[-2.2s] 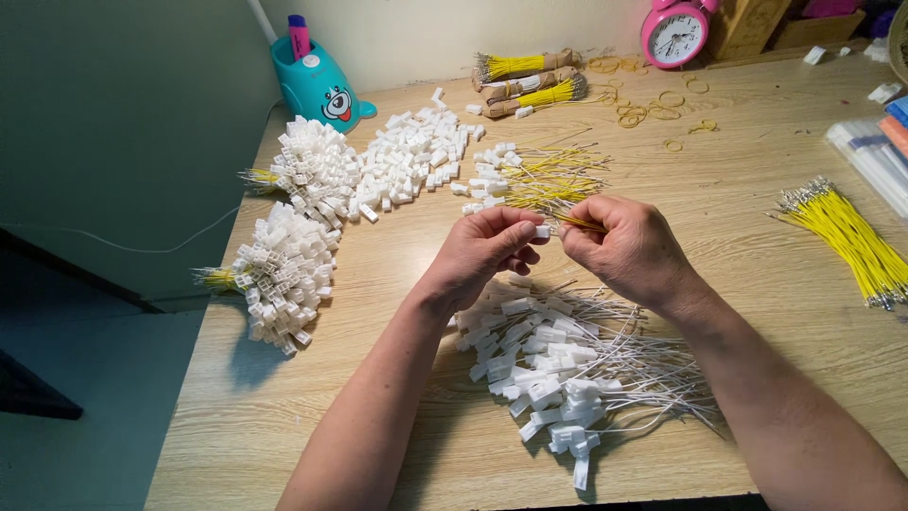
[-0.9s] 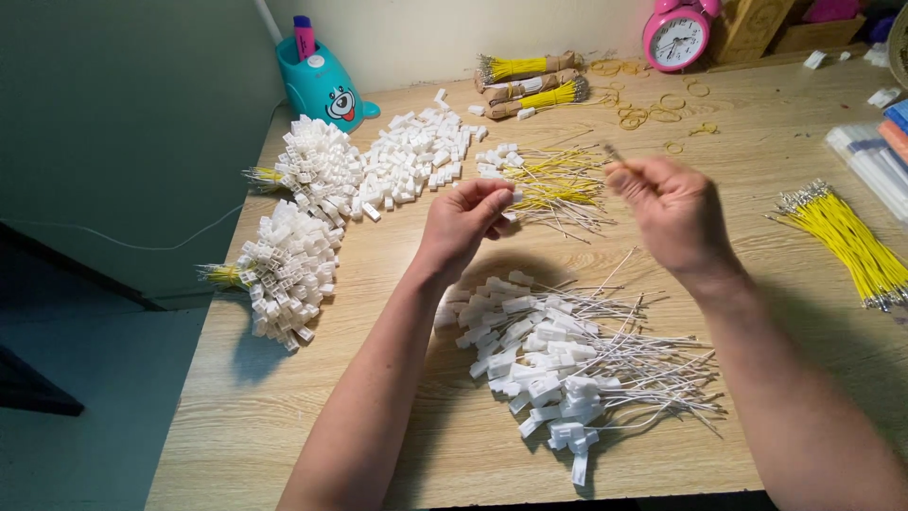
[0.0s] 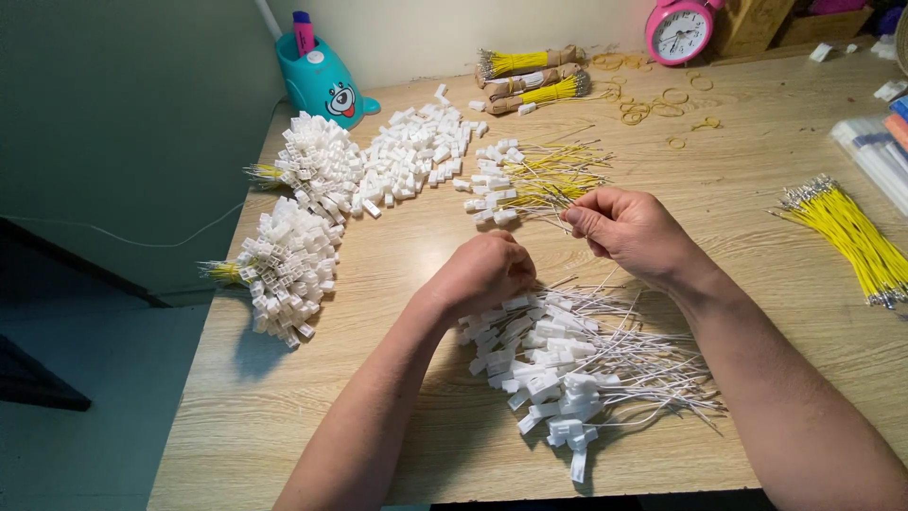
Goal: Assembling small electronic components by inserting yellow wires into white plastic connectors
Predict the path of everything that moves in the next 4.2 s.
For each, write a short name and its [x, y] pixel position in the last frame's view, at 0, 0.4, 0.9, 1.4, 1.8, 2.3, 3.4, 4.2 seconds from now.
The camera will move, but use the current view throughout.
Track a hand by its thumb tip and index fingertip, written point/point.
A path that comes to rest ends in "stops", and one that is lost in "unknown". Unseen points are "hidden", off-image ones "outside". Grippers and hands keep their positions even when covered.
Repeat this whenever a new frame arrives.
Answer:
white plastic connector with white wire: hidden [524, 224] [534, 226] [536, 223] [523, 221] [527, 224] [542, 230] [498, 179]
few yellow wires with metal tips: [576, 207] [567, 211] [562, 214] [564, 206] [573, 202] [572, 210] [577, 220] [624, 155]
left hand: [533, 283]/[531, 277] [529, 232]/[532, 214] [533, 225]/[535, 220] [533, 221]/[537, 214] [515, 218]/[525, 201] [522, 223]/[526, 192] [539, 233]/[538, 205] [510, 188]/[506, 164]
right hand: [566, 208]/[568, 219] [557, 219]/[556, 221] [554, 225]/[552, 228] [557, 220]/[558, 221] [566, 215]/[567, 217] [565, 223]/[567, 227] [559, 224]/[560, 223] [619, 158]/[619, 159]

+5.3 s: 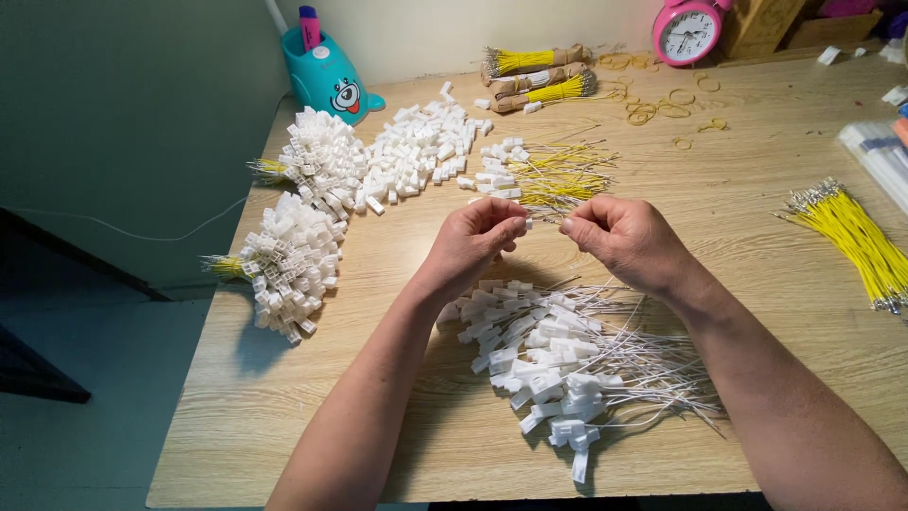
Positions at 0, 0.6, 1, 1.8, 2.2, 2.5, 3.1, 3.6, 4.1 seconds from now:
white plastic connector with white wire: [526, 223] [531, 231] [525, 226] [534, 230] [529, 230] [528, 230] [541, 236] [547, 238] [496, 175]
few yellow wires with metal tips: [570, 217] [570, 224] [577, 209] [574, 211] [571, 226] [572, 224] [570, 229] [565, 228] [601, 176]
left hand: [524, 222]/[525, 212] [523, 225]/[531, 216] [524, 229]/[527, 208] [527, 233]/[527, 207] [523, 230]/[524, 205] [522, 231]/[523, 205] [533, 236]/[532, 210] [539, 238]/[537, 214] [512, 181]/[515, 160]
right hand: [566, 228]/[565, 235] [572, 235]/[570, 238] [581, 222]/[579, 224] [576, 209]/[575, 217] [571, 234]/[571, 240] [574, 235]/[574, 238] [563, 235]/[565, 238] [562, 235]/[562, 236] [603, 176]/[602, 173]

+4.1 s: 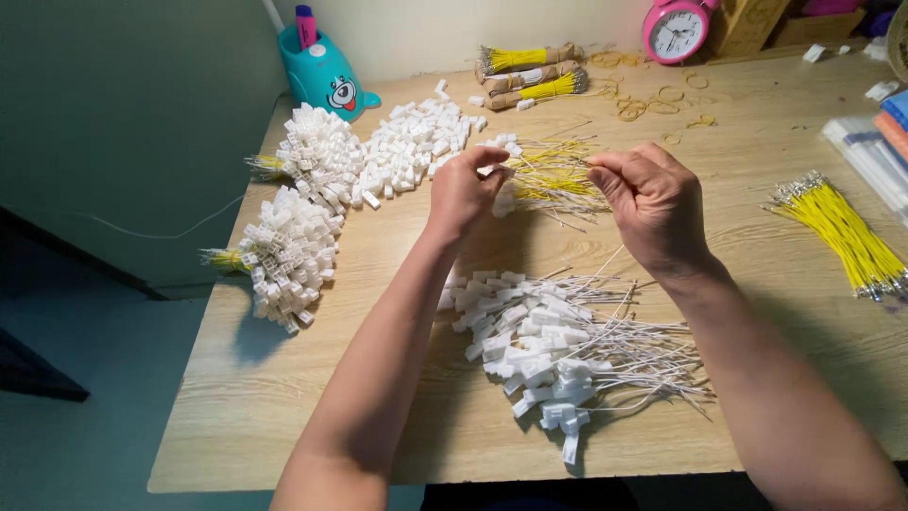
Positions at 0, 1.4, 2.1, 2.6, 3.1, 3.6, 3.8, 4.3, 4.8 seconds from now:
white plastic connector with white wire: hidden hidden [504, 217] [525, 221] stops
few yellow wires with metal tips: [589, 166] [551, 206] [550, 205] [554, 220] stops
left hand: [505, 174]/[508, 154] [524, 284]/[528, 273] [501, 225]/[509, 214] [520, 219]/[528, 206] stops
right hand: [590, 166]/[590, 163] [555, 207]/[551, 205] [555, 207]/[552, 201] [559, 222]/[559, 221] [560, 219]/[560, 219] [555, 221]/[556, 223] [550, 223]/[551, 226] [554, 220]/[553, 222] [554, 217]/[556, 223]

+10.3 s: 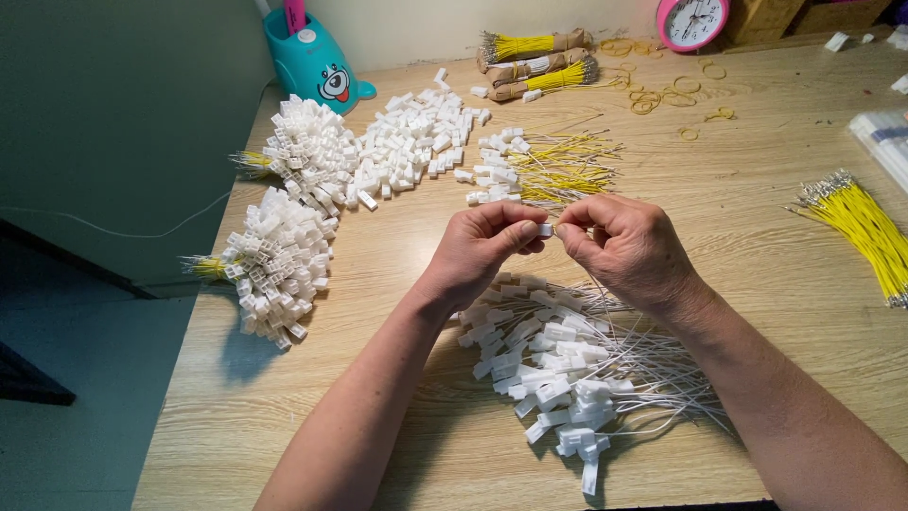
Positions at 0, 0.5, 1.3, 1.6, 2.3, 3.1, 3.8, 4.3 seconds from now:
white plastic connector with white wire: [545, 230] [544, 231] [520, 213] [524, 202] hidden hidden hidden hidden
few yellow wires with metal tips: [556, 227] [556, 227] [556, 207] [557, 198] hidden hidden hidden hidden
small bunch of yellow wires with metal tips: hidden hidden hidden hidden hidden [903, 178] [892, 179] outside
left hand: [537, 223]/[545, 211] [538, 224]/[544, 213] [515, 208]/[522, 194] [523, 200]/[530, 184] [514, 201]/[517, 180] [492, 202]/[504, 184] stops
right hand: [559, 226]/[559, 228] [558, 229]/[559, 233] [578, 208]/[575, 204] [576, 208]/[565, 214] [862, 192]/[871, 200] outside outside/[896, 177] outside

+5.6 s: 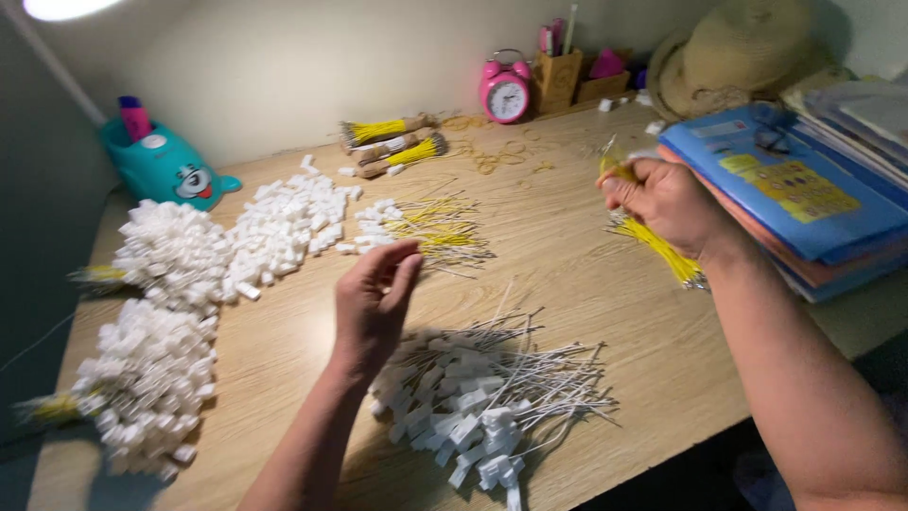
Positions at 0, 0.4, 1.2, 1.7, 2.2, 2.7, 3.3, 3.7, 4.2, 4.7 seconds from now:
white plastic connector with white wire: hidden hidden hidden hidden hidden [397, 336] [436, 334] [440, 336] [427, 312] [413, 287]
small bunch of yellow wires with metal tips: [617, 170] [437, 250] [442, 248] [441, 242] [447, 247] [461, 246] [454, 253] [457, 248] [461, 241] [474, 236]
left hand: [417, 259]/[418, 242] [405, 249]/[409, 235] [385, 247]/[394, 247] [423, 263]/[423, 267] [429, 266]/[425, 260] [398, 328]/[396, 316] [433, 338]/[432, 327] [436, 341]/[435, 332] [436, 348]/[430, 337] [407, 289]/[412, 277]
right hand: [600, 174]/[607, 198] [429, 268]/[447, 285] [439, 262]/[441, 269] [437, 256]/[435, 266] [435, 261]/[445, 271] [446, 265]/[447, 264] [435, 268]/[440, 268] [437, 266]/[441, 266] [441, 257]/[446, 256] [454, 250]/[475, 264]

